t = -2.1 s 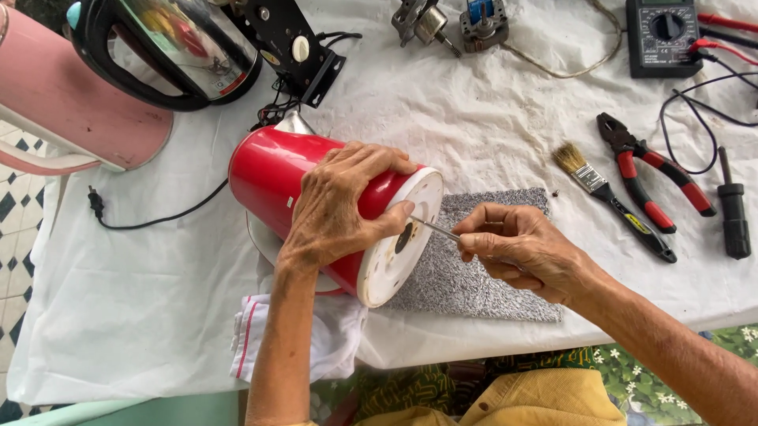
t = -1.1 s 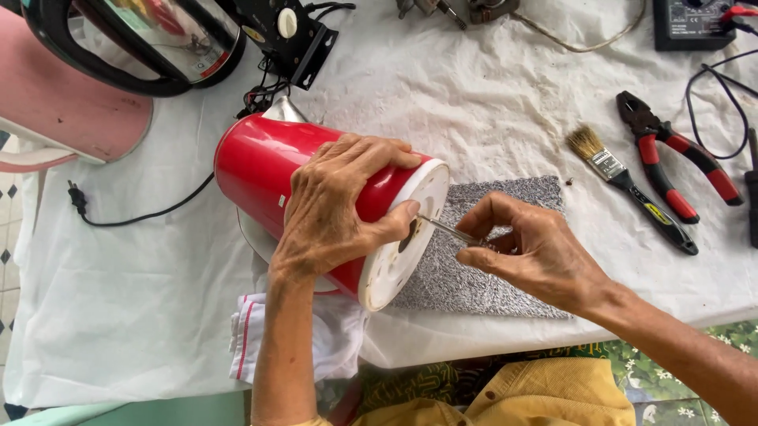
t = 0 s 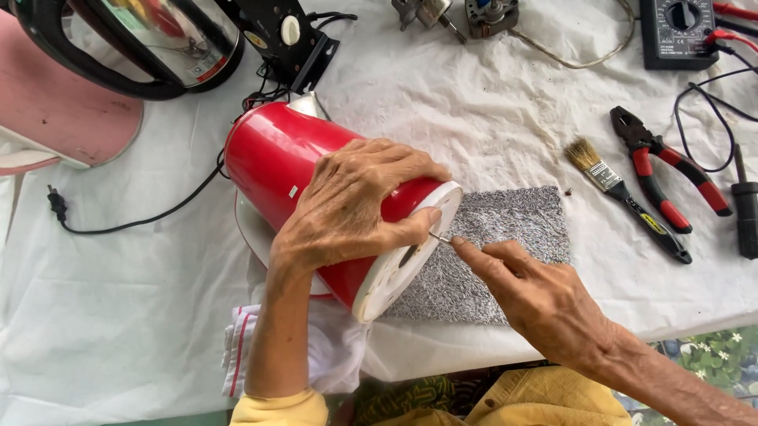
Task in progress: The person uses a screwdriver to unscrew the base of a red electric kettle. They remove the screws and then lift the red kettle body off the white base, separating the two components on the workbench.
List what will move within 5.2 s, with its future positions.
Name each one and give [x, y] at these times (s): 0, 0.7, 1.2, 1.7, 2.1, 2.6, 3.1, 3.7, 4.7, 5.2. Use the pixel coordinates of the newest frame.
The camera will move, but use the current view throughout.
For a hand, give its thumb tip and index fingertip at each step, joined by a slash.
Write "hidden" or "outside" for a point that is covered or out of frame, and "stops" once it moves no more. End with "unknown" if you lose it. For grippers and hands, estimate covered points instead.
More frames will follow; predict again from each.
red electric kettle: [332, 204] [324, 195] [325, 201] [337, 198] [339, 199] [339, 198] [337, 204] [325, 224] [316, 223] [314, 223]
slim tester screwdriver: [462, 250] [465, 282] [469, 291] [474, 269] [474, 273] [474, 269] [507, 258] [449, 143] [439, 155] [439, 153]
left hand: [429, 213]/[441, 179] [430, 214]/[436, 180] [427, 213]/[435, 185] [430, 214]/[445, 180] [432, 214]/[445, 181] [432, 212]/[445, 181] [431, 214]/[445, 179] [440, 227]/[445, 195] [429, 231]/[445, 195] [429, 229]/[442, 193]
right hand: [502, 270]/[461, 242] [469, 277]/[451, 264] [464, 274]/[446, 260] [467, 281]/[463, 258] [465, 283]/[462, 258] [466, 280]/[461, 255] [497, 263]/[501, 238] [444, 150]/[437, 130] [442, 171]/[433, 143] [443, 176]/[433, 143]

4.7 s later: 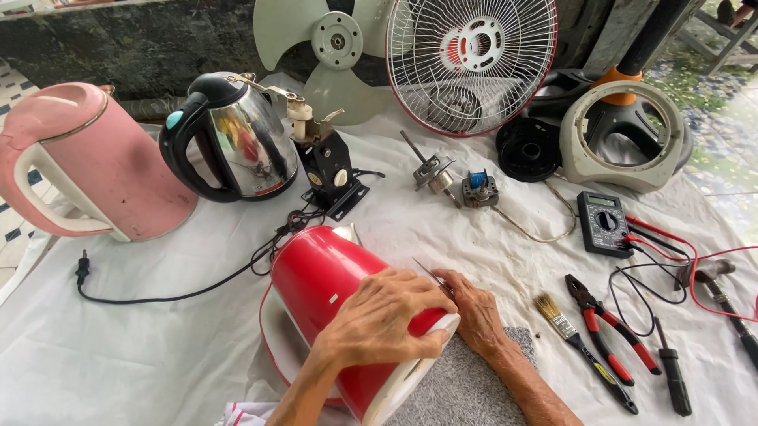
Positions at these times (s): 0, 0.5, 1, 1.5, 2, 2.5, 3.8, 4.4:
left hand: [443, 337]/[453, 312] [444, 335]/[451, 311] [442, 334]/[450, 306] [432, 324]/[443, 298] [439, 323]/[443, 298] stops

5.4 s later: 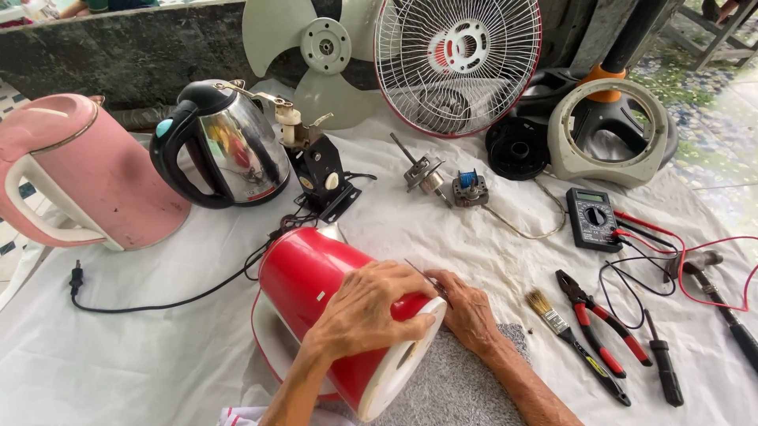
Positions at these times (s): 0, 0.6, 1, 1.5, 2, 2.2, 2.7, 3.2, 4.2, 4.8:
red electric kettle: [345, 316] [344, 314] [344, 314] [344, 313] [345, 314] [352, 313] [367, 315] [359, 312] stops
slim tester screwdriver: [431, 282] [430, 281] [431, 280] [431, 281] [427, 280] [430, 280] [431, 274] [430, 275] [418, 272] [417, 281]
left hand: [428, 319]/[432, 297] [429, 319]/[433, 297] [427, 299]/[432, 296] [425, 300]/[436, 298] [428, 305]/[441, 304] [429, 304]/[444, 303] [416, 294]/[409, 295] [309, 246]/[317, 240] [252, 255]/[265, 290] [253, 243]/[265, 275]
right hand: [431, 295]/[426, 273] [433, 297]/[427, 274] [432, 295]/[427, 274] [429, 298]/[426, 275] [425, 298]/[428, 274] [429, 289]/[429, 274] [432, 284]/[430, 269] [430, 288]/[425, 272] [427, 285]/[418, 289] [424, 283]/[411, 291]

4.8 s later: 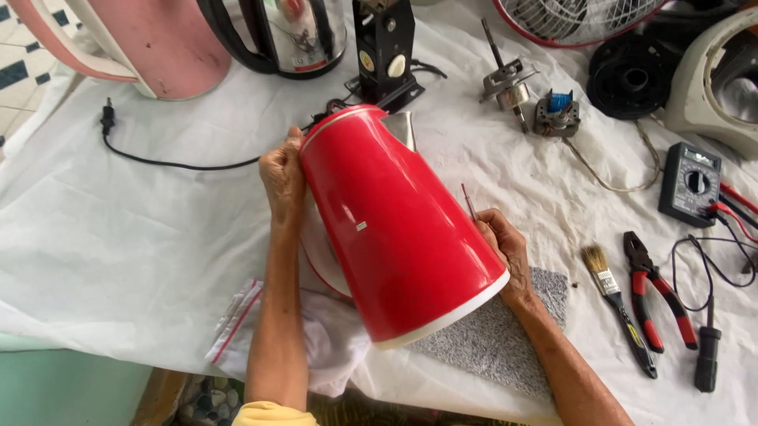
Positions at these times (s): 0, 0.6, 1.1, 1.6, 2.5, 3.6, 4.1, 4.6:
red electric kettle: [394, 230] [386, 241] [378, 250] [372, 257] [382, 260] [402, 220] [400, 218] [397, 225]
slim tester screwdriver: [474, 215] [467, 225] [462, 235] [461, 241] [459, 249] [478, 211] [496, 217] [505, 227]
left hand: [297, 130]/[303, 168] [283, 125]/[302, 174] [282, 127]/[308, 171] [308, 128]/[326, 168] [279, 145]/[278, 168] [298, 138]/[296, 170] [305, 142]/[294, 169] [310, 149]/[317, 161]
right hand: [482, 220]/[463, 225] [469, 228]/[456, 231] [462, 234]/[448, 235] [457, 247]/[444, 246] [462, 258]/[446, 253] [481, 230]/[477, 225] [532, 246]/[491, 219] [492, 263]/[492, 221]

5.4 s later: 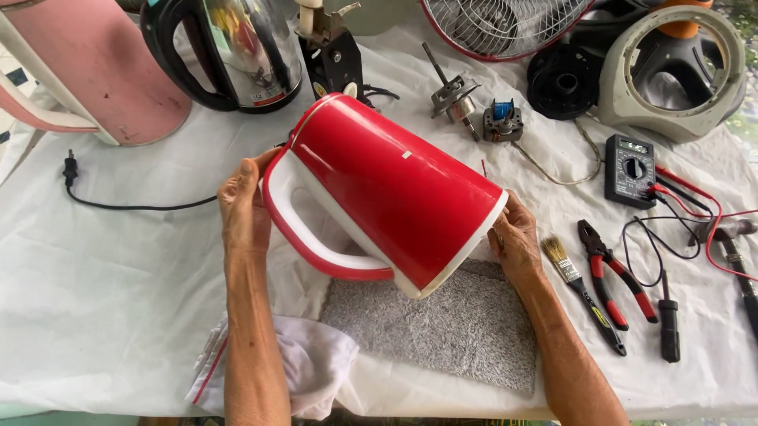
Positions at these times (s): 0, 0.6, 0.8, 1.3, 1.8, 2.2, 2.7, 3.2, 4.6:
red electric kettle: [385, 195] [386, 195] [366, 211] [351, 226] [348, 231] [340, 228] [334, 243] [377, 219] [360, 216]
slim tester screwdriver: [487, 178] [492, 247] [492, 242] [489, 228] [486, 212] [459, 219] [455, 290] [493, 257] [474, 270]
left hand: [253, 157]/[281, 151] [257, 170]/[253, 139] [235, 169]/[238, 135] [227, 174]/[240, 136] [229, 174]/[241, 137] [226, 173]/[240, 138] [250, 164]/[259, 140] [304, 263]/[318, 195] [418, 308]/[397, 266]
right hand: [492, 206]/[486, 199] [475, 218]/[468, 189] [458, 237]/[452, 224] [442, 257]/[442, 245] [475, 223]/[466, 205] [455, 242]/[456, 210] [428, 303]/[431, 269] [475, 270]/[472, 253] [459, 279]/[460, 265]

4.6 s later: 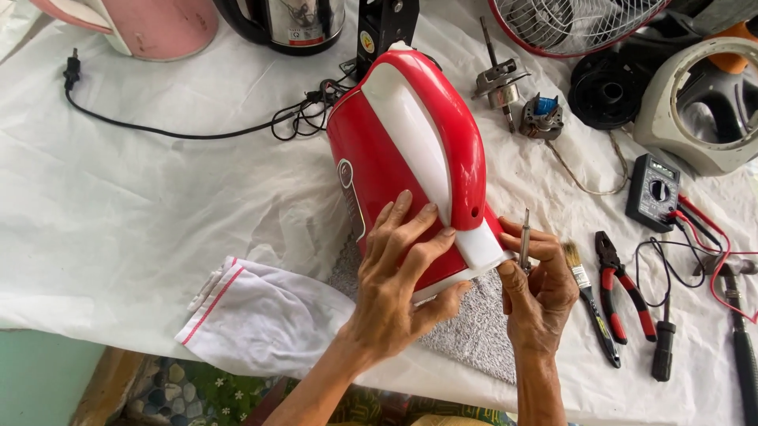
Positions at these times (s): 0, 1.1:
red electric kettle: [415, 175] [455, 183]
slim tester screwdriver: [523, 253] [557, 222]
left hand: [465, 280]/[452, 233] [379, 107]/[379, 95]
right hand: [507, 259]/[506, 246] [550, 231]/[541, 221]

